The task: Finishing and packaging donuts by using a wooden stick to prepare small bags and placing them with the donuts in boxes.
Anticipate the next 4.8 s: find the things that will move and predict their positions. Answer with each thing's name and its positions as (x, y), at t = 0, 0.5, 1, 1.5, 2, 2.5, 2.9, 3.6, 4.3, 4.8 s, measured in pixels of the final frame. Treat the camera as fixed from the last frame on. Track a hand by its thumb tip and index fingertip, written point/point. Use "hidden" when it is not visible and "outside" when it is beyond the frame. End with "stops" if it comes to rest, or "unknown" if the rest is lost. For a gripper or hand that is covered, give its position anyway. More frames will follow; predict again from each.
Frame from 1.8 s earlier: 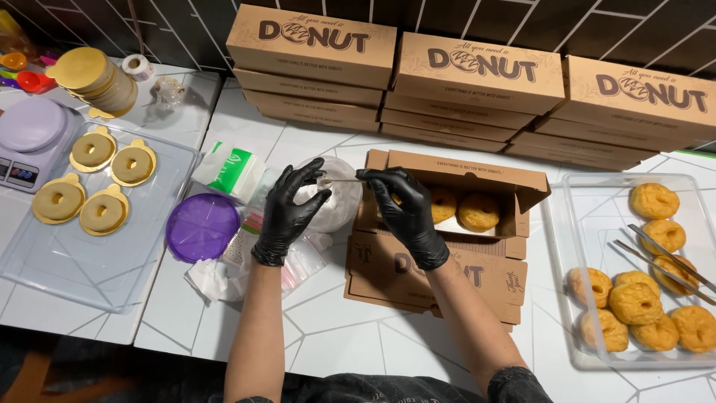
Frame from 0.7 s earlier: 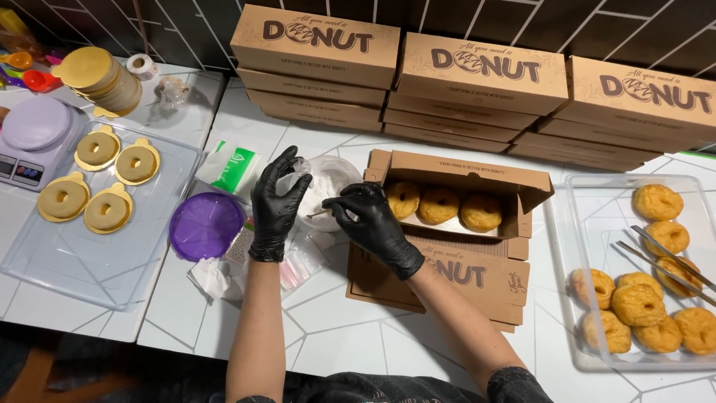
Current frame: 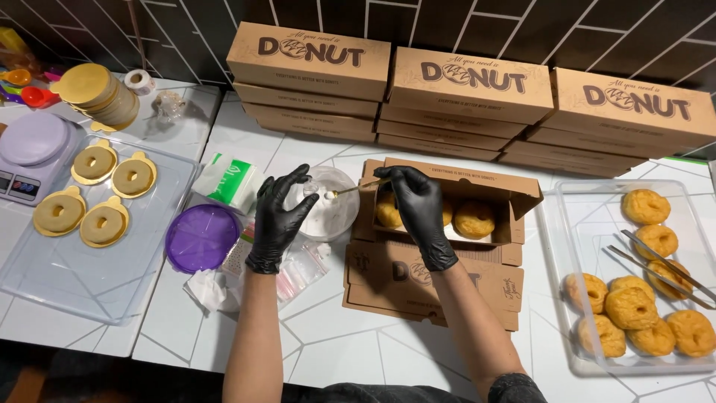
small gold spoon: (357, 188) (353, 189) (352, 184) (320, 220) (337, 207) (349, 188) (339, 195) (320, 223) (355, 191) (320, 227)
small clear plastic bag: (310, 187) (321, 195) (316, 189) (294, 181) (299, 186) (316, 196) (319, 195) (300, 183) (309, 190) (304, 187)
left hand: (318, 195)/(307, 166) (332, 206)/(326, 173) (325, 200)/(315, 168) (303, 188)/(283, 160) (309, 193)/(294, 164) (325, 202)/(317, 170) (327, 202)/(318, 168) (308, 189)/(291, 162) (319, 195)/(307, 166) (313, 193)/(299, 163)
right hand: (390, 171)/(379, 172) (384, 175)/(373, 173) (380, 183)/(373, 182) (329, 212)/(327, 214) (355, 189)/(345, 194) (383, 173)/(372, 174) (355, 196)/(349, 191) (327, 214)/(324, 218) (387, 171)/(376, 172) (328, 215)/(326, 220)

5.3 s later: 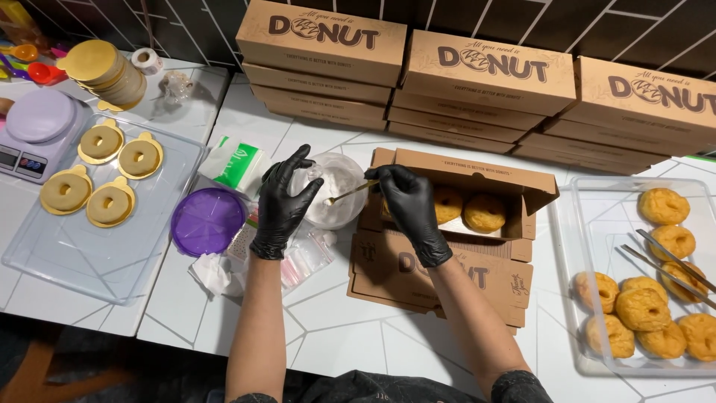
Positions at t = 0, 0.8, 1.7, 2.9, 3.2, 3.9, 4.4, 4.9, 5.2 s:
small gold spoon: (352, 191) (354, 176) (337, 207) (359, 177) (357, 176) (342, 195) (357, 201) (353, 215) (353, 215)
small clear plastic bag: (312, 175) (325, 181) (311, 173) (328, 185) (328, 184) (301, 167) (305, 168) (313, 171) (334, 171)
left hand: (321, 179)/(307, 148) (335, 189)/(324, 155) (320, 178)/(306, 148) (335, 193)/(329, 156) (335, 193)/(328, 155) (311, 172)/(288, 141) (313, 173)/(291, 141) (322, 176)/(296, 144) (348, 174)/(317, 143)
right hand: (377, 170)/(368, 173) (377, 183)/(365, 178) (351, 192)/(342, 197) (388, 167)/(377, 168) (393, 164)/(381, 164) (351, 190)/(344, 182) (365, 192)/(362, 193) (366, 191)/(365, 177) (340, 192)/(346, 172)

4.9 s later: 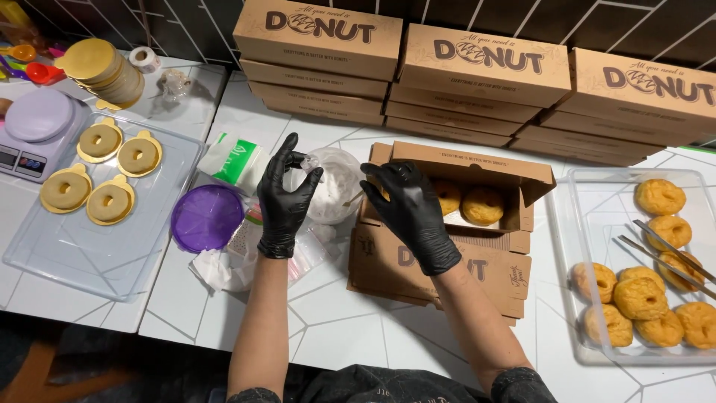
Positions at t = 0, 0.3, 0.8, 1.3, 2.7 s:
small clear plastic bag: (311, 165) (333, 163) (339, 169) (338, 170) (344, 178)
left hand: (320, 169)/(294, 137) (346, 166)/(315, 135) (332, 171)/(327, 158) (327, 164)/(326, 162) (341, 176)/(338, 176)
right hand: (365, 183)/(363, 170) (339, 185)/(344, 165) (345, 169)/(343, 166) (349, 160)/(348, 152) (346, 175)/(347, 167)

